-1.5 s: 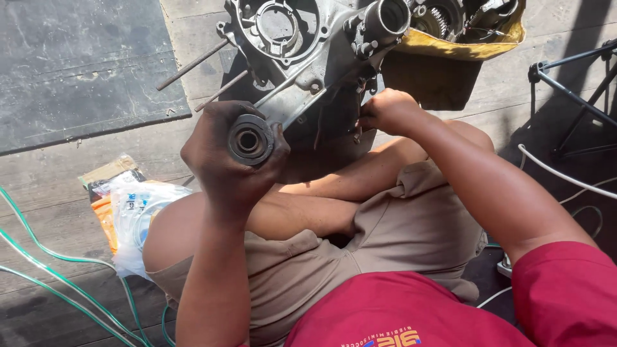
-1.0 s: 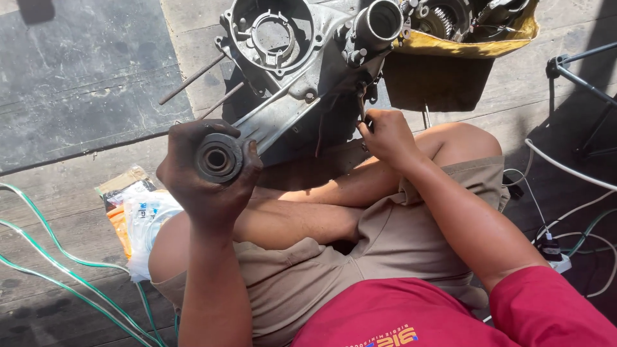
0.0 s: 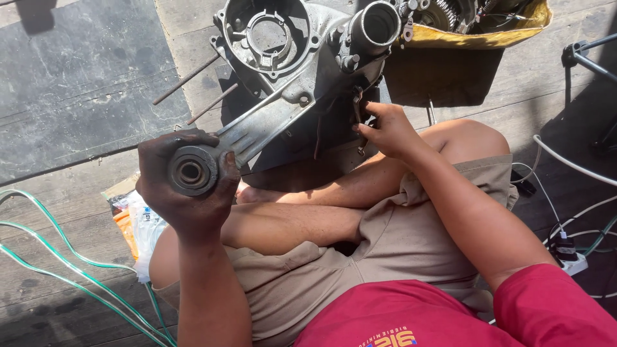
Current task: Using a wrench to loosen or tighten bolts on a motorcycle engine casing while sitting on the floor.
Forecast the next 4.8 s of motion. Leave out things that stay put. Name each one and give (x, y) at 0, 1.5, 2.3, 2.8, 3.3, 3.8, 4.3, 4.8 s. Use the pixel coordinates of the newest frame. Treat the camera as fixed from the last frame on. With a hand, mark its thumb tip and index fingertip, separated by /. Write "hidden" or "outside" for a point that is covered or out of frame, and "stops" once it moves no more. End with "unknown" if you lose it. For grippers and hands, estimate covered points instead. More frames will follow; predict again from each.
grey metal engine casing: (299, 80) (307, 87) (301, 100) (292, 93) (281, 96) (312, 90) (302, 76) (302, 76)
left hand: (234, 155)/(189, 144) (202, 156)/(146, 139) (213, 177)/(165, 128) (225, 160)/(187, 134) (211, 168)/(172, 140) (247, 176)/(178, 125) (368, 104)/(363, 91) (351, 101)/(355, 98)
right hand: (360, 131)/(359, 122) (342, 126)/(339, 115) outside unknown

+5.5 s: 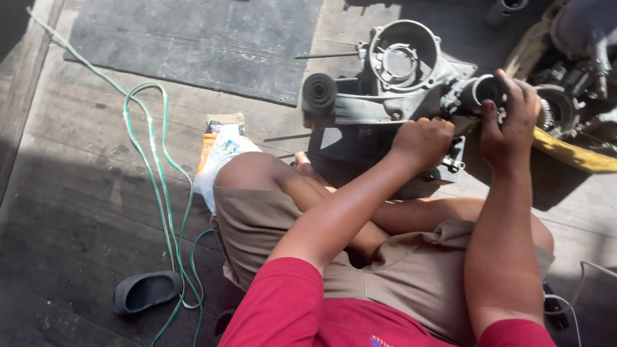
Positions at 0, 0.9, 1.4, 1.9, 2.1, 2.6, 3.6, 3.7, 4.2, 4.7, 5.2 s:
grey metal engine casing: (405, 98) (405, 98) (405, 98) (405, 98) (405, 98) (405, 98) (405, 98) (405, 98) (399, 100) (395, 112) (324, 139)
left hand: (438, 135)/(440, 134) (430, 142)/(435, 132) (428, 142)/(434, 122) (428, 140)/(431, 125) (424, 142)/(424, 130) (424, 138)/(427, 132) (424, 135)/(430, 133) (423, 136)/(430, 131) (333, 113)/(299, 47) (277, 193)/(246, 163) (251, 285)/(189, 261)
right hand: (482, 105)/(497, 75) (467, 111)/(501, 74) (471, 112)/(499, 72) (468, 113)/(495, 74) (468, 114)/(495, 73) (466, 113)/(493, 74) (468, 114)/(495, 74) (468, 113)/(495, 73) (455, 112)/(514, 67) (540, 102)/(537, 90) (359, 113)/(363, 95)

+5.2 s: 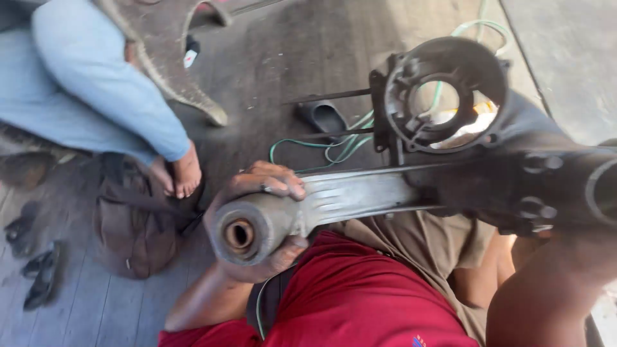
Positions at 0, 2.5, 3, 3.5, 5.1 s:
grey metal engine casing: (472, 169) outside hidden outside outside
left hand: (298, 241)/(275, 192) outside/(421, 335) outside/(440, 279) (559, 165)/(562, 113) unknown

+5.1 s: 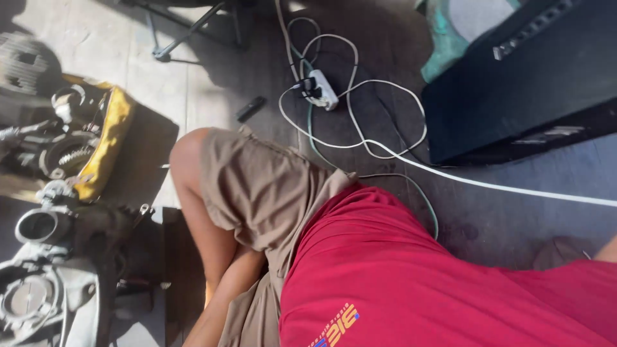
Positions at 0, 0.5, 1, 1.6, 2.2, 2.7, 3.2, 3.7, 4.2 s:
grey metal engine casing: (77, 284) (77, 284) outside outside outside outside outside outside outside
silver combination wrench: hidden hidden hidden hidden (129, 151) (135, 147) (141, 151) (71, 215) (44, 232)

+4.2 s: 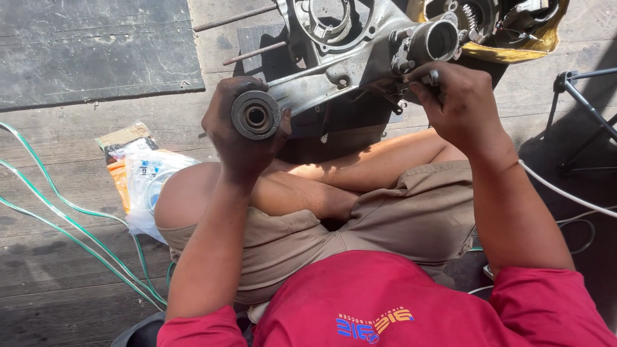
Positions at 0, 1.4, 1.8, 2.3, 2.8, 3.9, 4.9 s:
grey metal engine casing: (338, 64) (337, 64) (335, 64) (333, 65) (336, 61) (341, 60) (353, 63)
silver combination wrench: (420, 82) (393, 129) (421, 108) (415, 88) (418, 104) (406, 110) (401, 109)
right hand: (415, 81)/(413, 80) (393, 142)/(396, 126) (432, 120)/(429, 107) (436, 86)/(442, 89) (425, 115)/(431, 113) (404, 119)/(398, 130) (399, 117)/(392, 127)

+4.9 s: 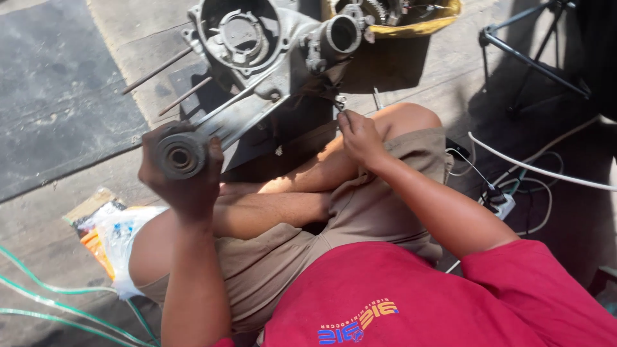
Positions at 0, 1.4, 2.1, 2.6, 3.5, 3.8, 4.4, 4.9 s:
grey metal engine casing: (270, 81) (271, 77) (285, 63) (297, 57) (290, 57) (278, 64) (269, 67) (256, 74)
silver combination wrench: (340, 106) (335, 99) (342, 89) (345, 96) (360, 116) (364, 103) (354, 98) (357, 87)
left hand: (219, 134)/(186, 129) (230, 139)/(176, 119) (240, 140)/(182, 112) (249, 147)/(156, 155) (225, 133)/(173, 112) (237, 128)/(185, 110) (231, 131)/(197, 117) (222, 130)/(199, 127)
right hand: (340, 115)/(339, 125) (335, 120)/(335, 114) (333, 106)/(338, 97) (338, 106)/(345, 110) (368, 125)/(368, 119) (376, 116)/(374, 106) (365, 112)/(361, 94) (370, 93)/(369, 95)

